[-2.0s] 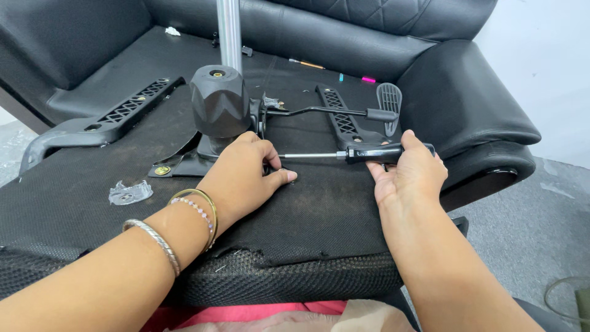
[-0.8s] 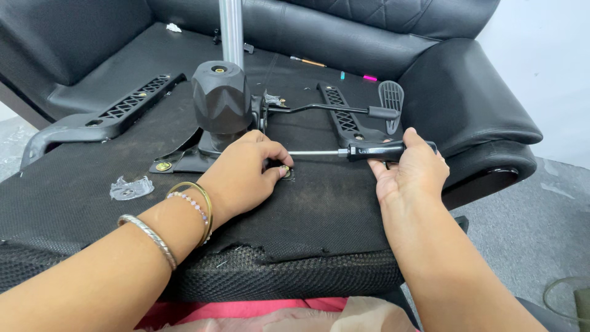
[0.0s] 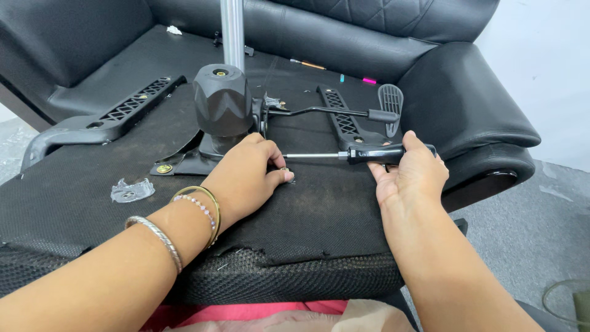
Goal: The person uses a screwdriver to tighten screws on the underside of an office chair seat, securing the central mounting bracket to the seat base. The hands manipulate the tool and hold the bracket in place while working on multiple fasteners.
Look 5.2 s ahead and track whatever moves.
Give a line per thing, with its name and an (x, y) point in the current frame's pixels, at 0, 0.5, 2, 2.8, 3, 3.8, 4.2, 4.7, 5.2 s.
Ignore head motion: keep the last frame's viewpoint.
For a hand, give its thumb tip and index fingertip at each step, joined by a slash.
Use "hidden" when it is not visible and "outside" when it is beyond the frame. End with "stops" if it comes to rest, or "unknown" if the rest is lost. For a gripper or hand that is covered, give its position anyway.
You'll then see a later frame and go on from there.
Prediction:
black-handled screwdriver: (361, 155) (362, 157) (363, 155) (362, 157) (362, 157) (361, 157) (361, 157) (377, 123) (367, 106)
left hand: (288, 177)/(277, 170) (289, 176)/(278, 171) (288, 174)/(291, 168) (289, 178)/(286, 169) (293, 179)/(281, 173) (290, 176)/(292, 160) (292, 178)/(282, 171) stops
right hand: (411, 135)/(412, 135) (409, 134)/(415, 136) (411, 133)/(414, 134) (409, 133)/(412, 135) (408, 133)/(412, 135) (409, 133)/(412, 134) (409, 133)/(412, 134) (438, 73)/(467, 75) (414, 44)/(442, 35)

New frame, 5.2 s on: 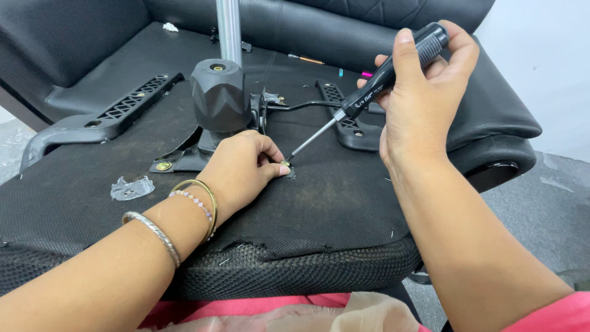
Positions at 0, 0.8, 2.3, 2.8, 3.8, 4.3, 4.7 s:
black-handled screwdriver: (360, 100) (333, 73) (315, 72) (306, 70) (312, 67) (311, 68) (321, 77)
right hand: (405, 35)/(435, 25) (365, 9)/outside (320, 1)/outside outside outside outside (327, 1)/outside

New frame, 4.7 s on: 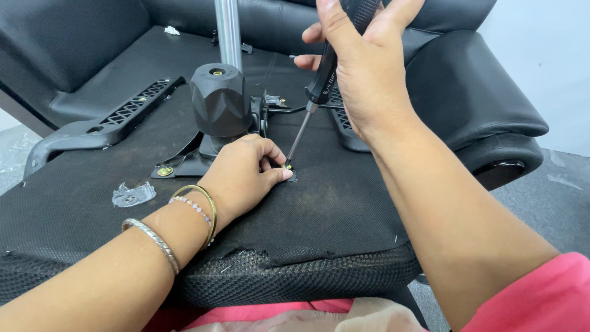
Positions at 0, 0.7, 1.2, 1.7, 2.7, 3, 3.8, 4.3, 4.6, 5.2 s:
black-handled screwdriver: (324, 79) (313, 74) (313, 73) (312, 71) (312, 73) (313, 72) (310, 75) (299, 76) (309, 67) (374, 76)
right hand: (330, 4)/outside outside outside outside outside outside outside outside outside (450, 17)/(449, 0)

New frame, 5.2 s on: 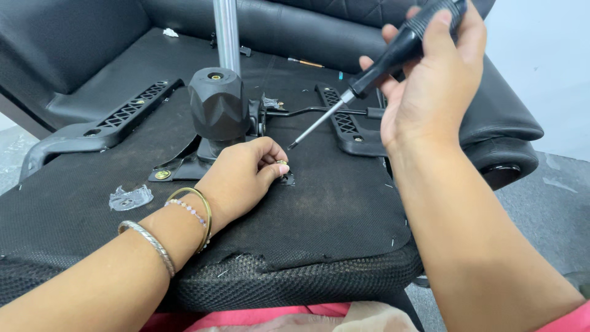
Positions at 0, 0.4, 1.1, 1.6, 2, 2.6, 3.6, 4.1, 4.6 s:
black-handled screwdriver: (371, 78) (375, 135) (363, 143) (227, 83) (158, 84) (164, 81) (167, 83) (159, 82) (153, 86)
brass screw: (282, 163) (273, 150) hidden hidden hidden hidden hidden hidden hidden
left hand: (285, 170)/(282, 165) (272, 151)/(274, 149) (118, 136)/(128, 123) (123, 152)/(130, 144) (112, 152)/(131, 150) (125, 175)/(119, 138) (162, 182)/(154, 168) (162, 186)/(156, 175) (164, 187)/(157, 173)
right hand: (443, 21)/(443, 4) (440, 110)/(425, 107) (424, 110)/(410, 106) (243, 5)/outside (142, 0)/outside (144, 1)/outside (153, 3)/(163, 1) (141, 6)/(143, 8) outside/(116, 11)

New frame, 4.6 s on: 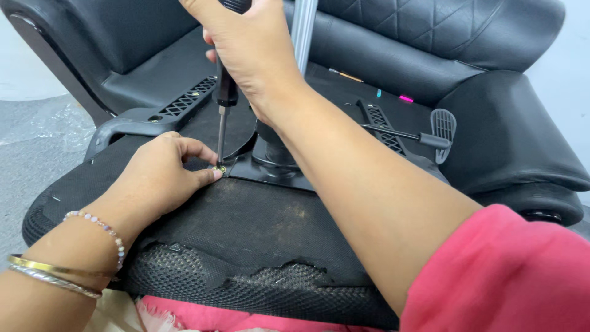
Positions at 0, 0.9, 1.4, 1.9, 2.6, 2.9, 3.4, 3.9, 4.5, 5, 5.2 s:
black-handled screwdriver: (227, 83) (227, 82) (228, 85) (225, 82) (217, 82) (229, 87) (219, 82) (230, 90) (223, 84) (248, 91) (253, 92)
right hand: outside/(207, 12) outside/(206, 18) outside/(221, 5) outside/(208, 11) outside/(191, 3) outside/(218, 2) outside/(199, 5) outside/(230, 10) outside/(220, 2) outside (273, 10)/(287, 13)

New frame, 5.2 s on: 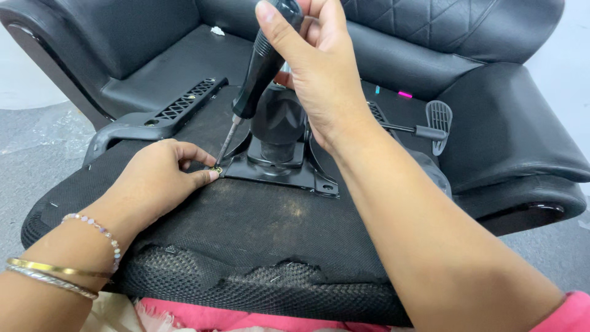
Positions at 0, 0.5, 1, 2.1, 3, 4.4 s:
black-handled screwdriver: (251, 94) (257, 92) (255, 89) (247, 86) stops
left hand: (219, 177)/(211, 167) (213, 179)/(205, 169) (207, 175)/(205, 165) stops
right hand: (268, 11)/(282, 13) (297, 13)/(290, 8) (281, 19)/(289, 6) (273, 8)/(278, 2) (270, 9)/(270, 8) (274, 14)/(264, 12)

